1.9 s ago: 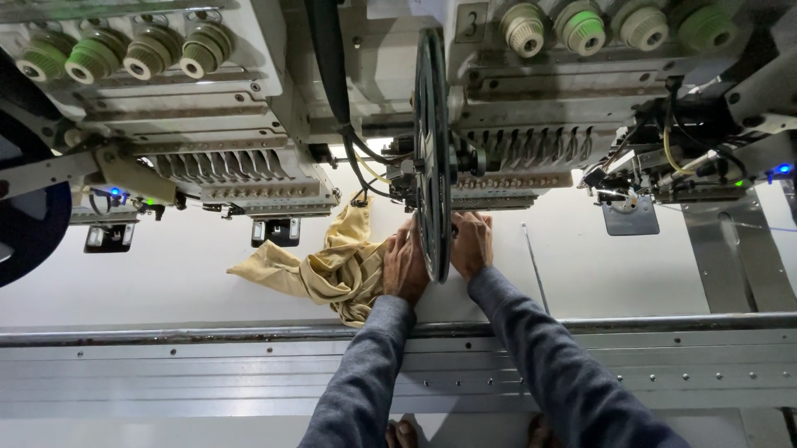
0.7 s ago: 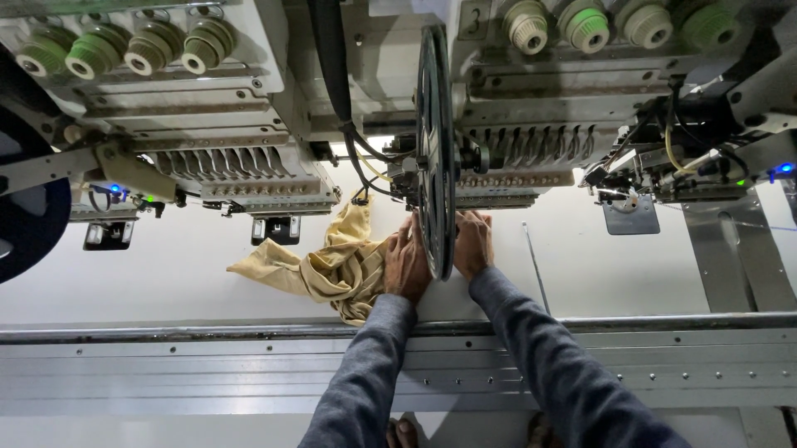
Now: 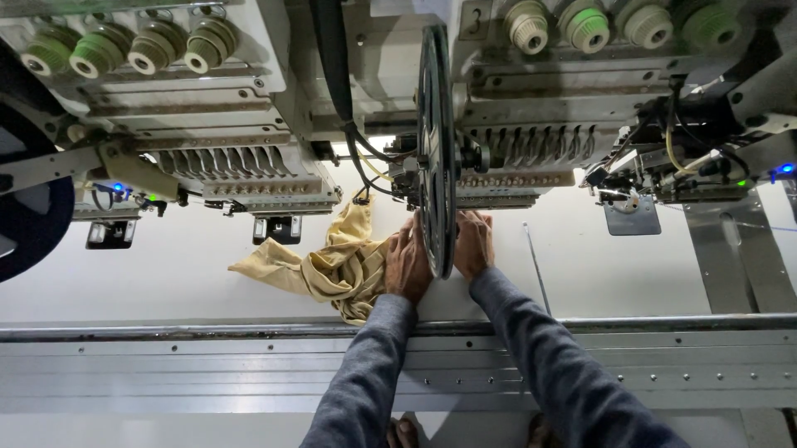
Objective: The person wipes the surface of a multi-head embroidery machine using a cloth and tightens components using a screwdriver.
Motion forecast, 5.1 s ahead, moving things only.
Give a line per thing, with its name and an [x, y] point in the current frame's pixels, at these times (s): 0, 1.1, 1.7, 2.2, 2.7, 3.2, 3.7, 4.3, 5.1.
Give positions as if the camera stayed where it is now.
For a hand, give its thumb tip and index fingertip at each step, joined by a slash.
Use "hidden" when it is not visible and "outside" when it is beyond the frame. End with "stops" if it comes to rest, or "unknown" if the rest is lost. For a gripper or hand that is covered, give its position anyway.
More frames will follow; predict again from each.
left hand: [434, 252]/[417, 211] [457, 255]/[469, 222] [458, 252]/[463, 222] [464, 259]/[471, 225] [461, 255]/[469, 226] [461, 254]/[466, 224] [464, 254]/[469, 223] [462, 256]/[462, 223] [464, 256]/[469, 225]
right hand: [443, 229]/[447, 229] [476, 220]/[470, 212] [477, 223]/[468, 213] [477, 227]/[468, 215] [477, 226]/[469, 220] [476, 224]/[467, 218] stops

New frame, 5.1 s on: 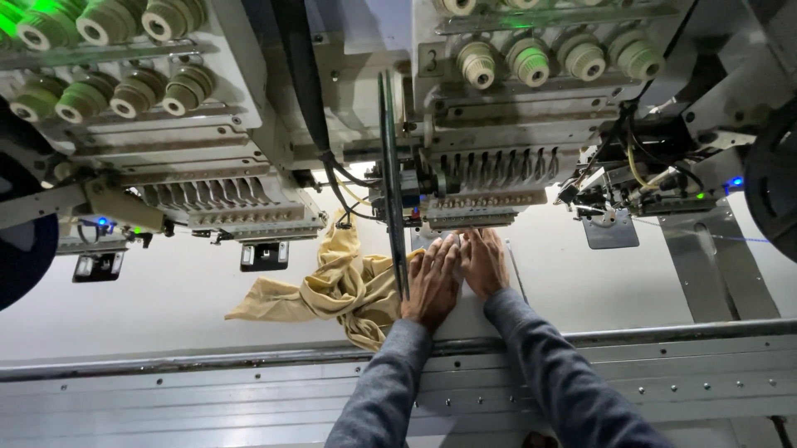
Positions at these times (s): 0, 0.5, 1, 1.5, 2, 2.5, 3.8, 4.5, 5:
screwdriver with orange and black handle: [522, 287] [522, 287] [522, 287] [522, 287] [522, 287] [522, 287] [522, 287] [522, 287] [530, 332]
left hand: [453, 275]/[457, 245] [451, 274]/[451, 242] [458, 269]/[454, 252] [424, 251]/[400, 238] [424, 233]/[412, 236] [417, 227]/[419, 232] [422, 230]/[415, 237] [412, 247]/[410, 255] [451, 297]/[449, 276]
right hand: [467, 243]/[459, 234] [465, 243]/[455, 233] [466, 245]/[458, 237] [465, 238]/[459, 229] [454, 235]/[462, 239] [453, 237]/[465, 240] [451, 236]/[461, 241] [524, 283]/[499, 288] [518, 316]/[508, 321]

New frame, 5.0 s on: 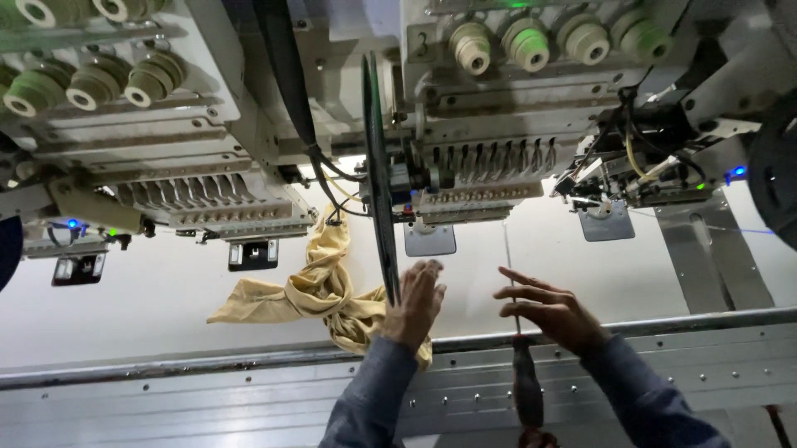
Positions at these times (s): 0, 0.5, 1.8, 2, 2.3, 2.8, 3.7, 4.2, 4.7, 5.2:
screwdriver with orange and black handle: [519, 333] [507, 234] [478, 226] [484, 223] [484, 214] [493, 209] [480, 220] [483, 222] [488, 212] [489, 214]
left hand: [442, 293]/[440, 271] [468, 247]/[474, 242] [475, 227]/[474, 227] [475, 227]/[479, 224] [473, 227]/[475, 222] [466, 222]/[474, 218] [464, 221]/[470, 219] [461, 224]/[458, 225] [464, 221]/[463, 222] [477, 226]/[472, 226]
right hand: [510, 311]/[500, 316] [452, 253]/[472, 230] [476, 238]/[472, 219] [472, 241]/[468, 222] [458, 225]/[481, 188] [471, 222]/[461, 205] [466, 232]/[460, 188] [460, 240]/[473, 196] [469, 223]/[497, 185] [486, 228]/[470, 182]

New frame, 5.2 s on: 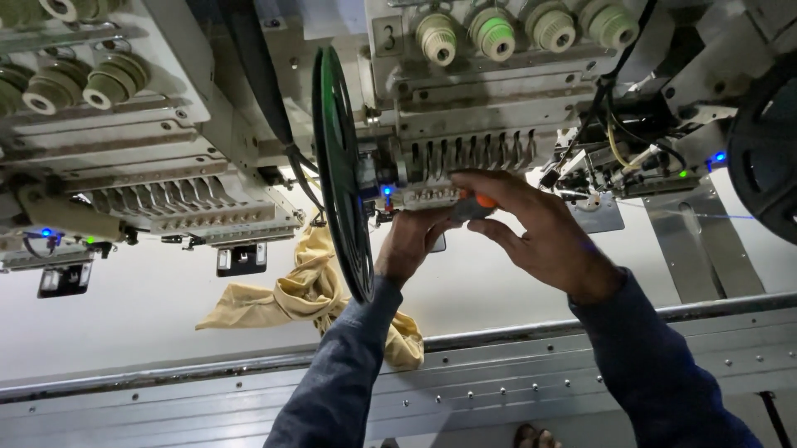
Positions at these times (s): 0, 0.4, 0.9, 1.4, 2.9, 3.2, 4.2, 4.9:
screwdriver with orange and black handle: [470, 207] [456, 220] [454, 215] [425, 224] [412, 218] [413, 214] stops
left hand: [466, 221]/[461, 221] [462, 219]/[465, 218] [453, 221]/[458, 213] [416, 224]/[427, 215] [410, 226]/[415, 220] [419, 226]/[423, 225] [417, 223]/[425, 207] [416, 226]/[420, 213]
right hand: [471, 222]/[453, 177] [460, 233]/[452, 206] [448, 233]/[446, 191] [424, 239]/[415, 214] [404, 238]/[397, 213] [406, 237]/[404, 211] [416, 230]/[408, 212] [416, 226]/[427, 191]

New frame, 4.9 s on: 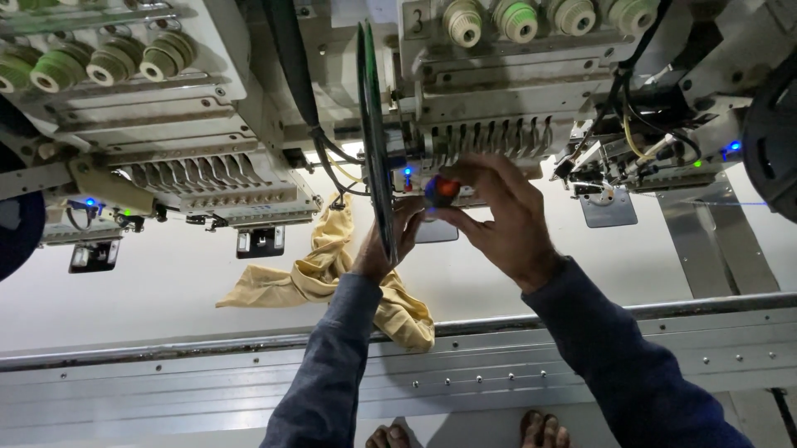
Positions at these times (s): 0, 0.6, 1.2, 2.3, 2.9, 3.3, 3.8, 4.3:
right hand: [435, 207]/[447, 172] [433, 202]/[444, 168] [445, 196]/[449, 158] [436, 184]/[427, 154] [425, 189]/[429, 159] [435, 184]/[431, 160] [430, 189]/[432, 158] [426, 191]/[439, 159]

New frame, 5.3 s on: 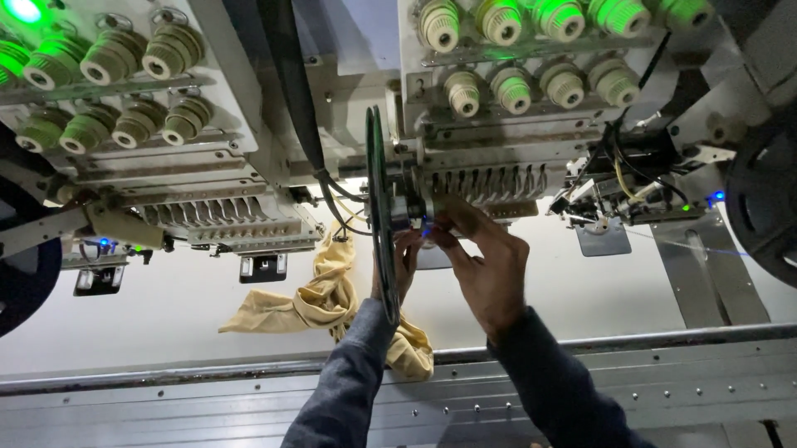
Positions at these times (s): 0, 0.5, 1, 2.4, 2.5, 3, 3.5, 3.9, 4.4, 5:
screwdriver with orange and black handle: [432, 228] [429, 234] [435, 232] [434, 236] [442, 236] [479, 232] [478, 245] [490, 245] [493, 243] [476, 239]
left hand: [421, 239]/[419, 234] [413, 242]/[416, 239] [422, 246]/[423, 243] [422, 242]/[421, 236] [423, 244]/[427, 239] [470, 239]/[476, 241] [465, 242]/[471, 244] [467, 247]/[475, 244] [478, 243]/[480, 239] [468, 243]/[469, 236]
right hand: [423, 229]/[435, 208] [420, 234]/[434, 213] [425, 237]/[433, 208] [425, 241]/[433, 217] [436, 245]/[441, 218] [481, 240]/[473, 209] [478, 251]/[462, 234] [489, 260]/[485, 229] [492, 256]/[489, 224] [473, 255]/[469, 217]

